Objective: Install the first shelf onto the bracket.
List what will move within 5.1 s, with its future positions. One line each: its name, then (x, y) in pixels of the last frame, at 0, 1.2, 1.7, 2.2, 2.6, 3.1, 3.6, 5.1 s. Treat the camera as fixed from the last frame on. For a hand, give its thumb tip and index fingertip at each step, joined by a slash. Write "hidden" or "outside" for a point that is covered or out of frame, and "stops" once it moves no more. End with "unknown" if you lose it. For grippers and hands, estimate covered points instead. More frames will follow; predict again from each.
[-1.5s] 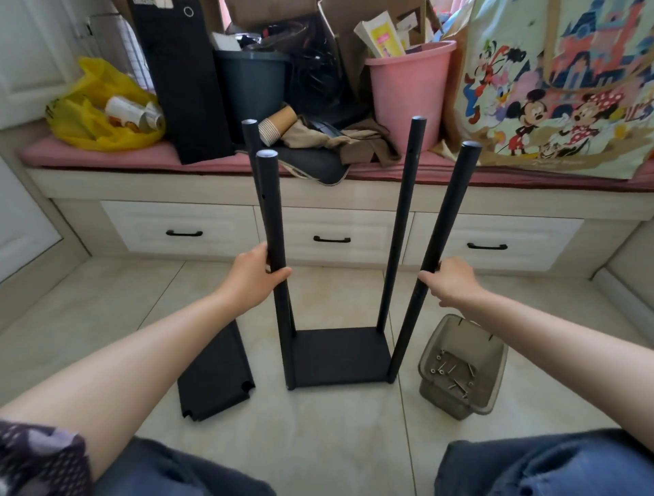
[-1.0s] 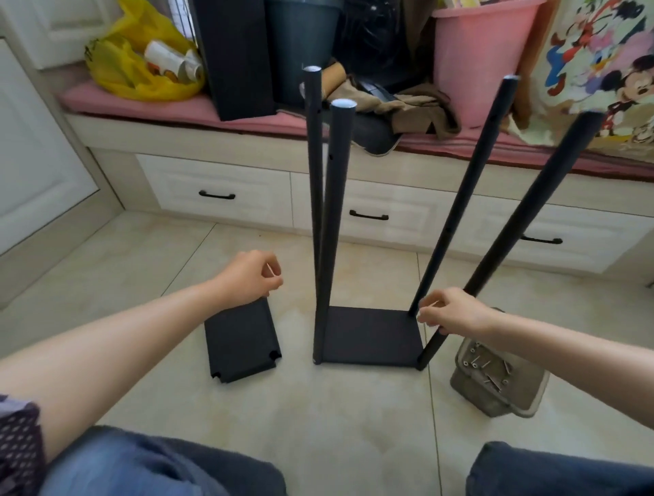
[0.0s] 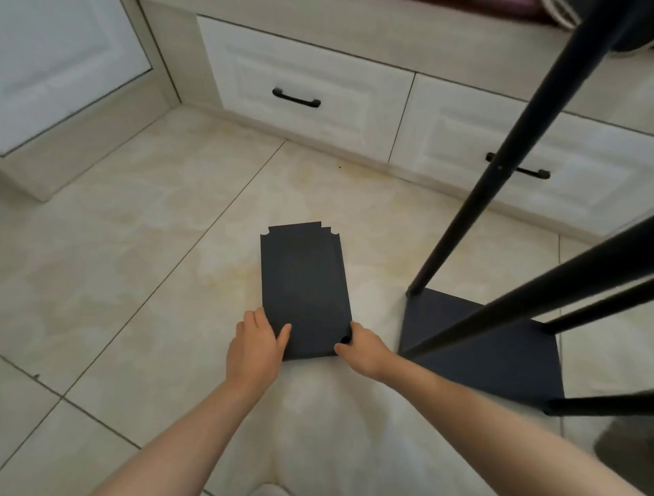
black notched shelf panel: (305, 290) (300, 262) (451, 371) hidden hidden hidden hidden hidden
left hand: (286, 322)/(259, 310) (268, 281)/(266, 292) (246, 253)/(248, 249) (582, 451)/(501, 408) unknown
right hand: (339, 344)/(343, 334) (355, 305)/(346, 304) outside/(652, 373) unknown

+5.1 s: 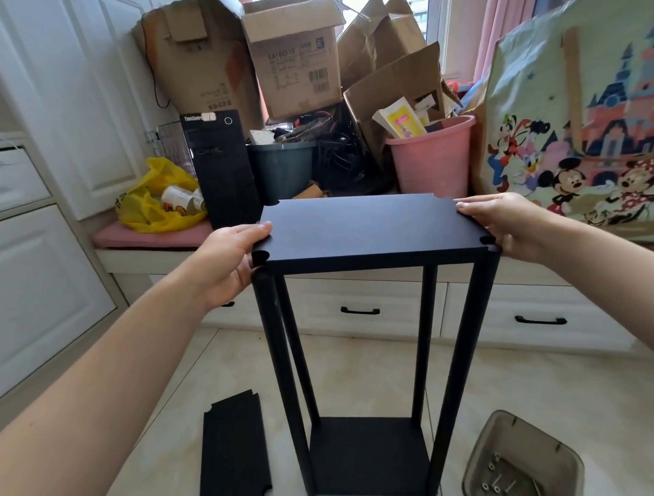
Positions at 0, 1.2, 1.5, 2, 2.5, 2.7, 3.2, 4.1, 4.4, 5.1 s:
black notched shelf panel: (368, 229) (367, 261) (366, 260) (365, 266) (363, 284) (362, 294) (363, 319) (363, 360) (365, 368) (347, 358)
black four-post rack frame: (368, 384) (368, 384) (368, 384) (368, 384) (368, 384) (368, 384) (368, 384) (368, 384) (368, 384) (352, 386)
left hand: (271, 224)/(277, 231) (280, 262)/(280, 271) (281, 259)/(281, 272) (278, 258)/(282, 267) (281, 275)/(284, 283) (283, 287)/(287, 294) (286, 312)/(291, 315) (293, 364)/(294, 358) (293, 366)/(294, 382) (328, 397)/(335, 409)
right hand: (456, 207)/(450, 207) (449, 237)/(444, 244) (450, 237)/(445, 246) (453, 255)/(443, 261) (453, 273)/(442, 282) (449, 283)/(441, 292) (444, 312)/(438, 319) (435, 360)/(441, 371) (436, 366)/(436, 382) (413, 383)/(412, 393)

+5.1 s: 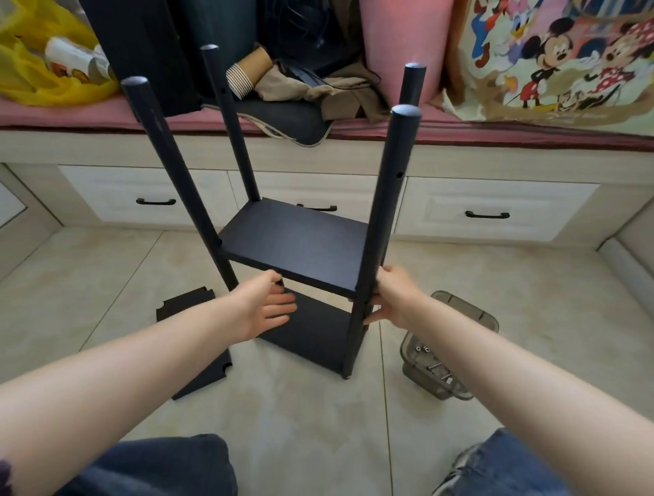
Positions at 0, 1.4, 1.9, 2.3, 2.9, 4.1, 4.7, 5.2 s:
translucent plastic hardware bin: (450, 346) (450, 346) (450, 346) (450, 346) (449, 343) (406, 383) stops
left hand: (278, 281)/(286, 292) (323, 286)/(322, 274) (322, 288)/(321, 278) (324, 287)/(325, 278) (328, 292)/(342, 292) (336, 300)/(346, 302) (336, 302)/(352, 307) (335, 301)/(352, 305)
right hand: (365, 265)/(364, 275) (351, 285)/(350, 287) (347, 288)/(351, 288) (375, 283)/(364, 293) (415, 371)/(409, 363) (389, 410)/(386, 402) (392, 391)/(387, 379) (396, 391)/(398, 377)

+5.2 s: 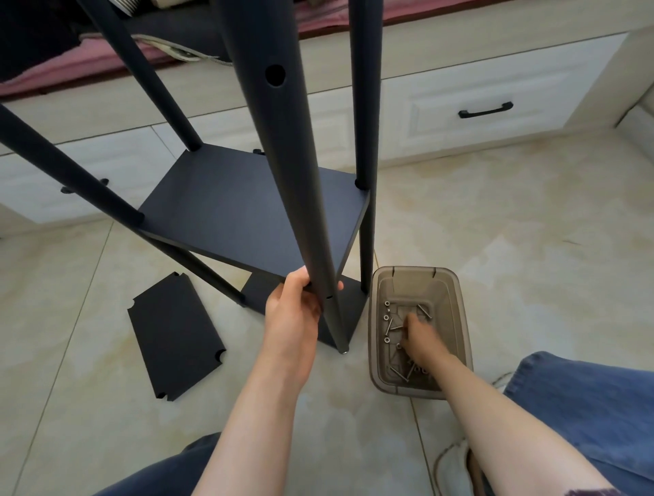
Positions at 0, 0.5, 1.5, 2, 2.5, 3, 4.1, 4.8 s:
silver bolt: hidden (407, 324) (395, 229) (383, 138) (384, 140) (384, 142) (385, 141) (361, 245)
left hand: (309, 269)/(330, 274) (307, 270)/(331, 274) (262, 238)/(267, 238) (289, 223)/(284, 230) (290, 224)/(284, 228) (288, 228)/(284, 229) (287, 227)/(284, 227) (287, 223)/(282, 222)
right hand: (409, 338)/(408, 322) (409, 328)/(405, 324) (381, 172)/(384, 180) (348, 135)/(358, 148) (347, 138)/(357, 146) (347, 140)/(359, 150) (346, 138)/(358, 148) (394, 210)/(371, 217)

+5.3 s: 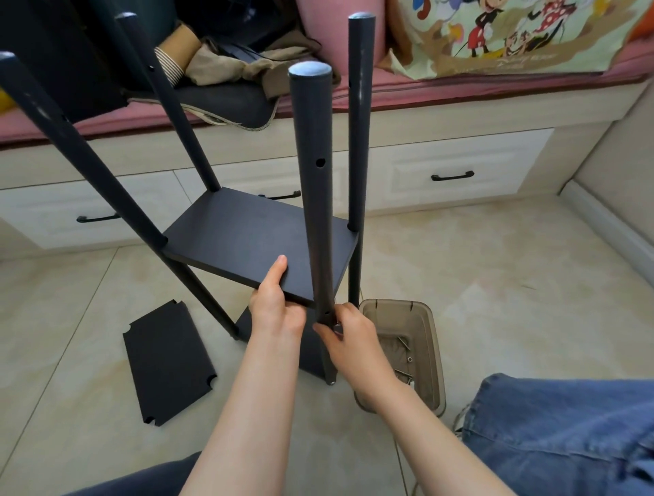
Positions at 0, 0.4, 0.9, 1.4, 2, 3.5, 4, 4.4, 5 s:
silver bolt: (337, 328) (340, 326) (343, 319) (341, 322) (335, 323) (331, 320) (331, 319) (335, 318) (330, 316)
left hand: (291, 255)/(284, 259) (293, 254)/(286, 259) (306, 280)/(303, 272) (312, 292)/(326, 293) (312, 290)/(328, 294) (312, 293)/(328, 296) (312, 295)/(323, 298) (310, 291)/(323, 291) (311, 289)/(325, 291)
right hand: (313, 323)/(316, 318) (317, 324)/(321, 314) (344, 321)/(332, 308) (344, 335)/(332, 318) (340, 331)/(328, 318) (330, 329)/(328, 323) (331, 328)/(332, 322) (335, 326)/(334, 319) (330, 318)/(334, 323)

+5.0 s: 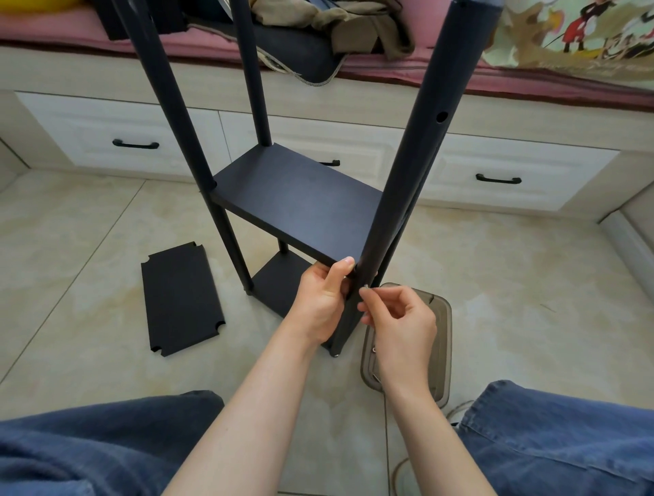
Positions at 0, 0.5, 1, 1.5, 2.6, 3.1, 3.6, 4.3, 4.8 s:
black notched shelf panel: (300, 202) (300, 202) (300, 201) (296, 201) (312, 202) (318, 203) (317, 200) (323, 200) (324, 201)
left hand: (348, 257)/(359, 264) (348, 258)/(359, 260) (349, 260)/(363, 265) (343, 257)/(357, 259) (363, 288)/(347, 249) (367, 284)/(366, 244) (370, 285)/(366, 237) (371, 282)/(364, 240) (371, 279)/(365, 242)
right hand: (365, 289)/(369, 295) (362, 290)/(369, 289) (363, 289)/(365, 260) (355, 287)/(362, 266) (356, 284)/(355, 240) (382, 238)/(378, 236) (357, 225)/(351, 223) (397, 243)/(377, 246) (393, 353)/(389, 351)

